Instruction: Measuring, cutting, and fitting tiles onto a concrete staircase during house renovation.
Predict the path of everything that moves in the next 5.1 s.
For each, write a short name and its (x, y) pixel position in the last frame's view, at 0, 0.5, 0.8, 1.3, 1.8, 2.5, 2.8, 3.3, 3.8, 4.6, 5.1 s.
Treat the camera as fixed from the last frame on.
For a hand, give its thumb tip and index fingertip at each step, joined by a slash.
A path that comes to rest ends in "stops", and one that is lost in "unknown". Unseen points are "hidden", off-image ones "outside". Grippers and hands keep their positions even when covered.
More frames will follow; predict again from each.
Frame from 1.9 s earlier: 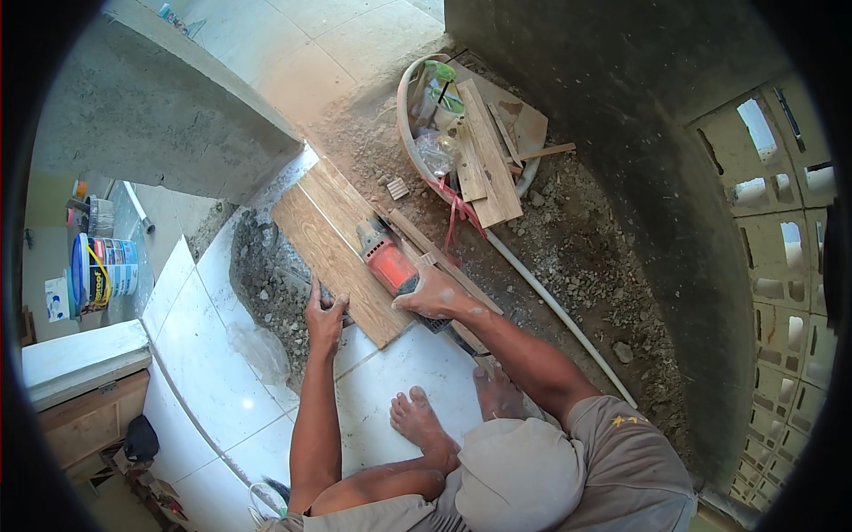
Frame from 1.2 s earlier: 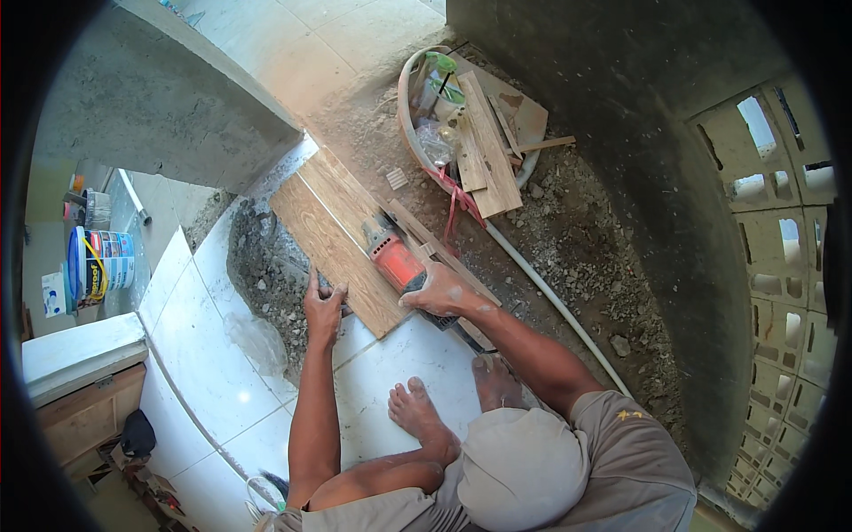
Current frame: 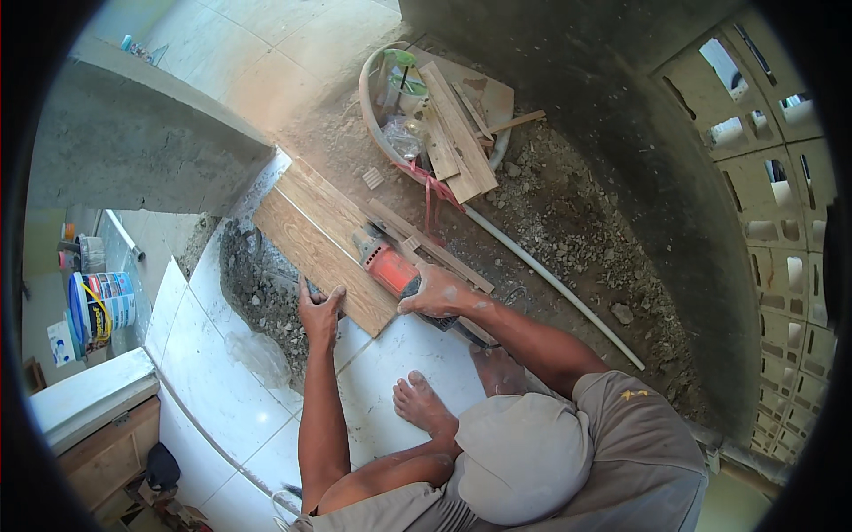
red angle grinder: (391, 269) (394, 273) (397, 276) (402, 279) (406, 282) (411, 288) (413, 291) (418, 296) (420, 298) (425, 304) (429, 307)
right hand: (404, 308)/(416, 277) (409, 312)/(421, 287) (411, 316)/(425, 289) (414, 321)/(427, 293) (418, 325)/(432, 299) (423, 329)/(436, 300) (425, 332)/(439, 302) (430, 335)/(442, 308) (432, 338)/(445, 310) (439, 345)/(452, 318) (440, 349)/(454, 320)

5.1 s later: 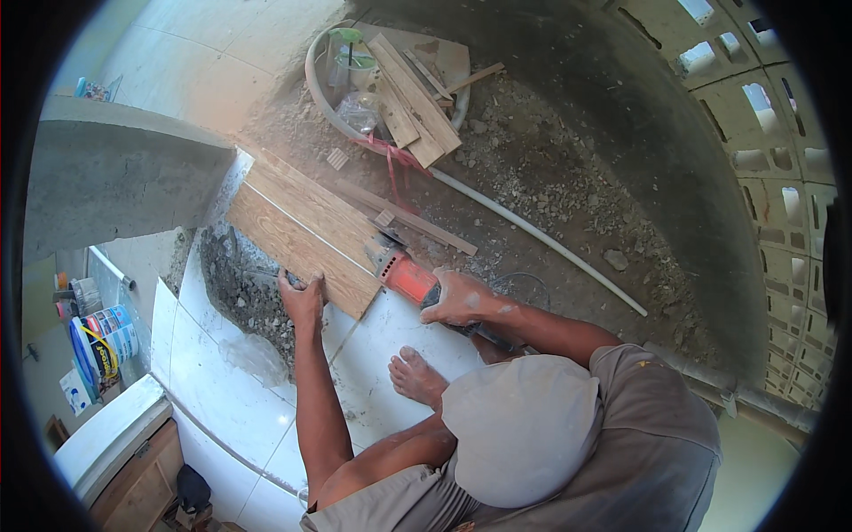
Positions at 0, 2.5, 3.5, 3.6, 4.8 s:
long wood-look tile: (306, 235) (303, 235) (312, 226) (312, 226) (216, 437)
red angle grinder: (410, 278) (449, 223) (517, 179) (514, 179) (452, 107)
left hand: (319, 274)/(286, 266) (430, 292)/(401, 258) (353, 289)/(324, 294) (353, 290)/(323, 294) (305, 439)/(344, 438)
right hand: (427, 320)/(439, 288) (452, 270)/(460, 236) (514, 199)/(539, 178) (519, 193)/(545, 175) (321, 483)/(384, 407)

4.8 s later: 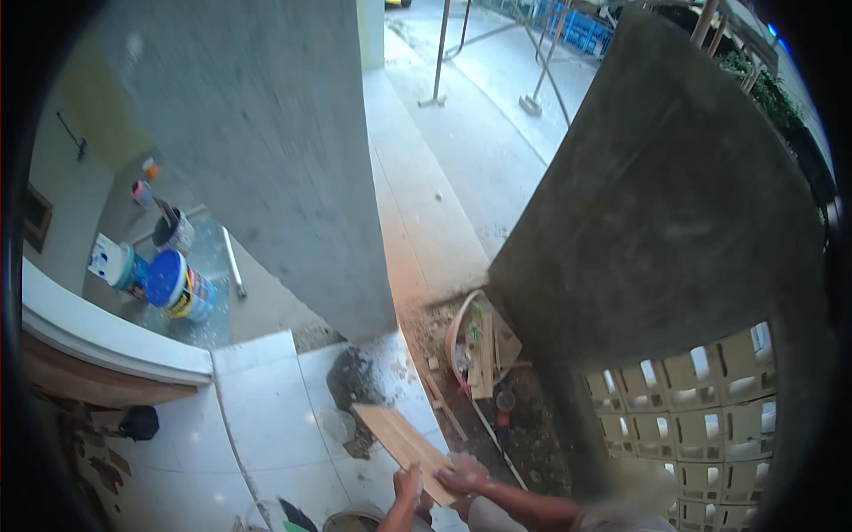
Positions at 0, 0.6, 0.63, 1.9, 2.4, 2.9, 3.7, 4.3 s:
long wood-look tile: (406, 450) (307, 465) (285, 459) outside outside hidden hidden hidden
left hand: (417, 464)/(419, 471) (322, 494)/(340, 498) (299, 489)/(319, 493) outside outside unknown
right hand: (434, 471)/(448, 464) (287, 441)/(279, 421) (281, 438)/(266, 426) (117, 436)/(131, 431) (104, 478)/(114, 475) unknown

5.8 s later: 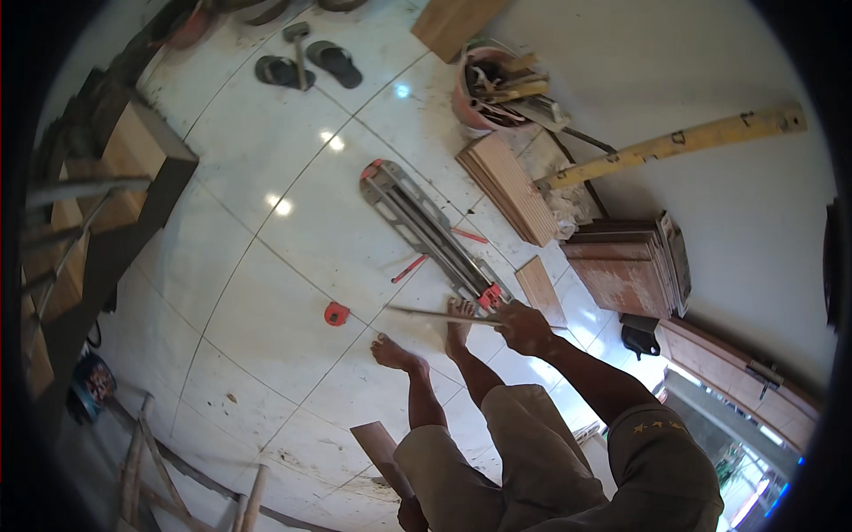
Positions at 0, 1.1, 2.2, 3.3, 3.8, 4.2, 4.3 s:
long wood-look tile: (383, 459) (343, 446) (383, 408) (171, 216) (151, 99) (139, 90) (137, 91)
wide wood-look tile: (446, 315) (578, 276) (576, 261) (580, 185) hidden hidden hidden
left hand: (421, 469)/(419, 469) (353, 484)/(342, 485) (393, 451)/(377, 456) (166, 242)/(171, 255) (149, 103)/(151, 117) (141, 95)/(141, 105) (140, 97)/(139, 107)
right hand: (498, 330)/(490, 320) (592, 303)/(592, 299) (554, 286)/(562, 277) (398, 227)/(405, 241) (230, 95)/(237, 103) (176, 100)/(183, 106) (166, 102)/(174, 106)

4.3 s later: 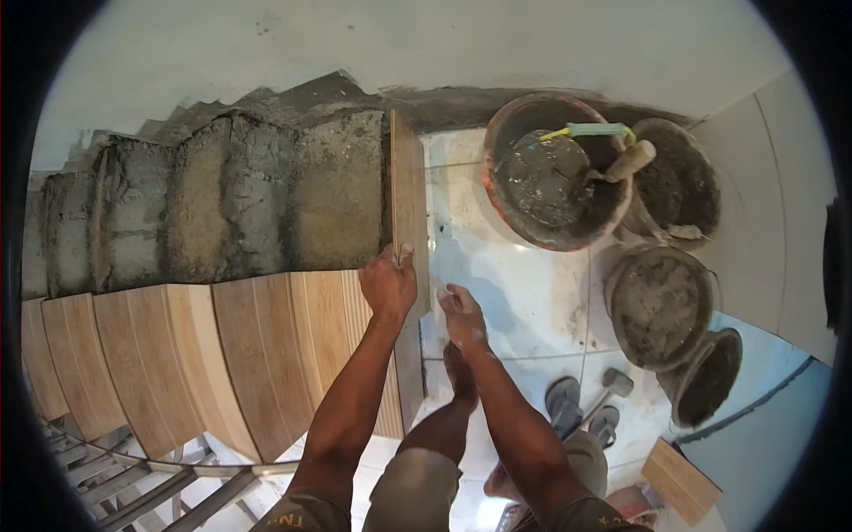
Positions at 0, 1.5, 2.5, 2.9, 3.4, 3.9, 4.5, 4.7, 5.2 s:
long wood-look tile: (409, 215) (397, 200) (399, 208) stops
left hand: (409, 254)/(397, 253) (395, 235)/(382, 240) (397, 226)/(382, 234) (393, 221)/(385, 236) (398, 227)/(382, 245) (400, 227)/(385, 241) (396, 234)/(387, 226) stops
right hand: (441, 297)/(445, 295) (402, 266)/(414, 245) (398, 310)/(415, 259) stops

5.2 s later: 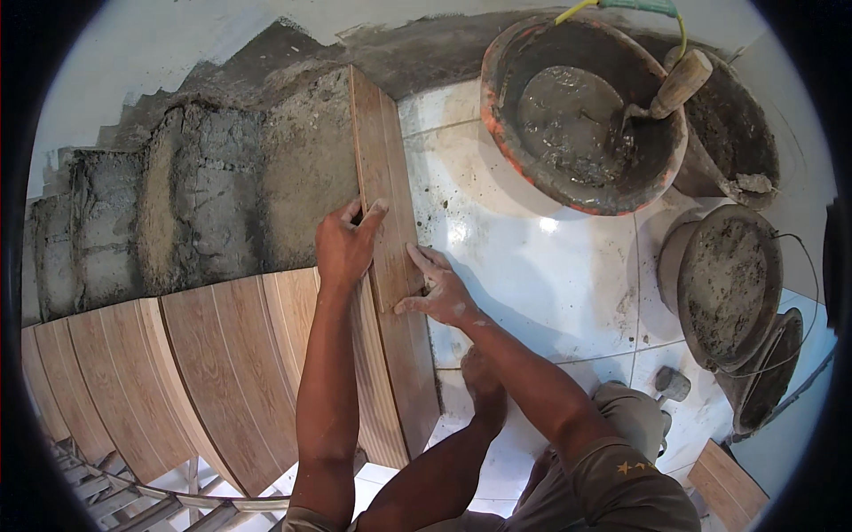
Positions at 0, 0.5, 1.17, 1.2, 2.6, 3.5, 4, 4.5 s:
left hand: (382, 206)/(371, 205) (383, 200)/(371, 212) (380, 202)/(364, 224) (380, 203)/(363, 225) (380, 200)/(365, 220) (378, 200)/(367, 215) (379, 200)/(367, 211) (372, 197)/(357, 222)

